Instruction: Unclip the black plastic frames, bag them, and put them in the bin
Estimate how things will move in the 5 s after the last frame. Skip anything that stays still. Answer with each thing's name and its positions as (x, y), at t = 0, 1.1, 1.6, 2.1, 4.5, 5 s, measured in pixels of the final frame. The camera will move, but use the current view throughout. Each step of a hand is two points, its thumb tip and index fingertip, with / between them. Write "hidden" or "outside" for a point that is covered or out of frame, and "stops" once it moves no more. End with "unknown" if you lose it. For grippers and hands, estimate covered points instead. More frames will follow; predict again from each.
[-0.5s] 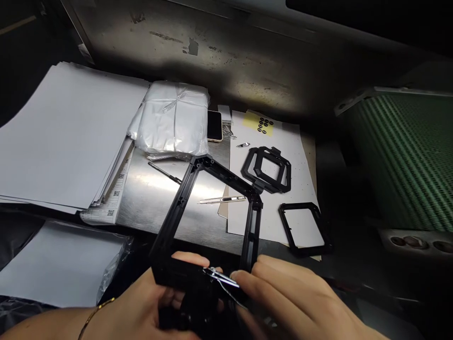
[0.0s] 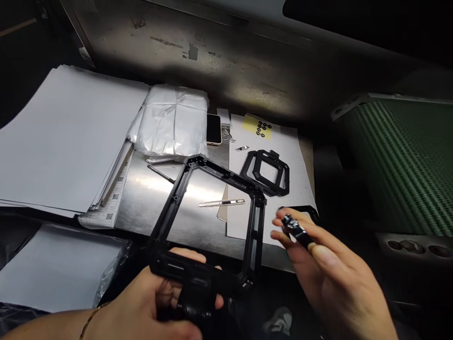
black plastic frame: (208, 227) (227, 286) (229, 284) (232, 286) (241, 278) (242, 275)
metal nail clipper: (299, 233) hidden hidden (225, 312) hidden (229, 307)
left hand: (202, 335)/(210, 272) (197, 339)/(217, 278) outside/(221, 279) (200, 337)/(225, 274) outside/(236, 279) outside/(235, 271)

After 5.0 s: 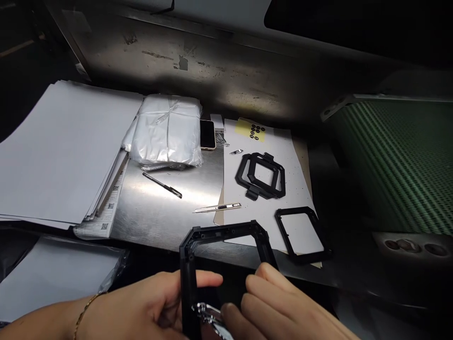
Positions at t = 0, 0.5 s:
black plastic frame: (229, 283) (223, 265)
metal nail clipper: (212, 317) (317, 247)
left hand: outside/(224, 279) (195, 329)/(208, 282)
right hand: (240, 318)/(243, 323) (332, 259)/(304, 237)

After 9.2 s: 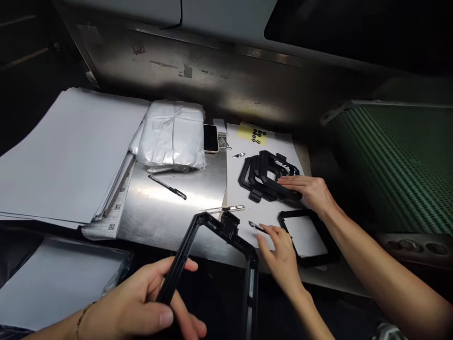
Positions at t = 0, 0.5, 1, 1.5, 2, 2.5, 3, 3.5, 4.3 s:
black plastic frame: (211, 279) (184, 249) (136, 244) (127, 251) (195, 199) (195, 199) (198, 260) (196, 277) outside
clear plastic bag: hidden hidden (184, 157) (185, 158) (192, 187) (201, 190) (206, 192) (207, 224) (119, 314)
left hand: (172, 314)/(195, 268) (188, 279)/(193, 244) (120, 225)/(137, 236) (139, 235)/(143, 237) (189, 187)/(195, 188) (184, 190)/(188, 191) (185, 228)/(189, 211) (187, 243)/(186, 244) (87, 322)/(98, 334)
right hand: (258, 235)/(257, 228) (203, 229)/(199, 228) (180, 158)/(184, 157) (191, 147)/(192, 151) (203, 189)/(208, 198) (216, 176)/(216, 183) (225, 176)/(224, 185) (225, 222)/(221, 234) (158, 339)/(166, 335)

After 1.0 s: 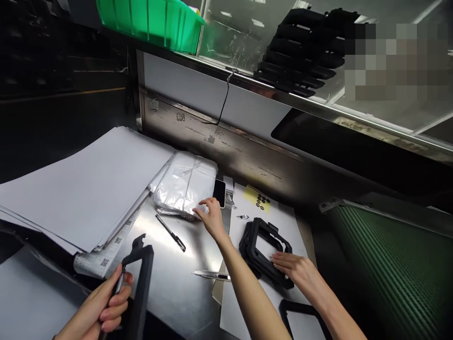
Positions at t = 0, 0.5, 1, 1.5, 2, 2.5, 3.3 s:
black plastic frame: (131, 293) (122, 299) (196, 254) (196, 255) (188, 338) outside outside
clear plastic bag: (195, 206) (195, 206) (197, 241) (204, 247) (209, 251) (206, 292) outside
left hand: (124, 264)/(133, 282) (137, 282)/(139, 286) (194, 239)/(199, 242) (189, 241)/(191, 243) (184, 289)/(188, 267) (181, 310)/(179, 311) outside
right hand: (193, 209)/(195, 207) (204, 201)/(204, 203) (208, 248)/(211, 260) (223, 239)/(221, 245) (231, 243)/(229, 250) (226, 297)/(219, 310) outside

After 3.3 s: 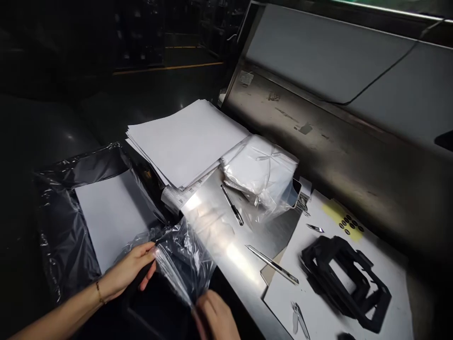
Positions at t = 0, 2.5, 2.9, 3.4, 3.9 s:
black plastic frame: (159, 297) hidden hidden hidden (169, 197)
metal nail clipper: (299, 318) (299, 318) (299, 318) (299, 318) (309, 325)
clear plastic bag: (183, 263) hidden hidden hidden (169, 199)
black plastic frame: (348, 281) (364, 277) (359, 277) (285, 339) hidden
right hand: (196, 309)/(194, 312) (328, 264)/(333, 262) (384, 286)/(377, 279) (392, 339)/outside (316, 327)/(315, 319)

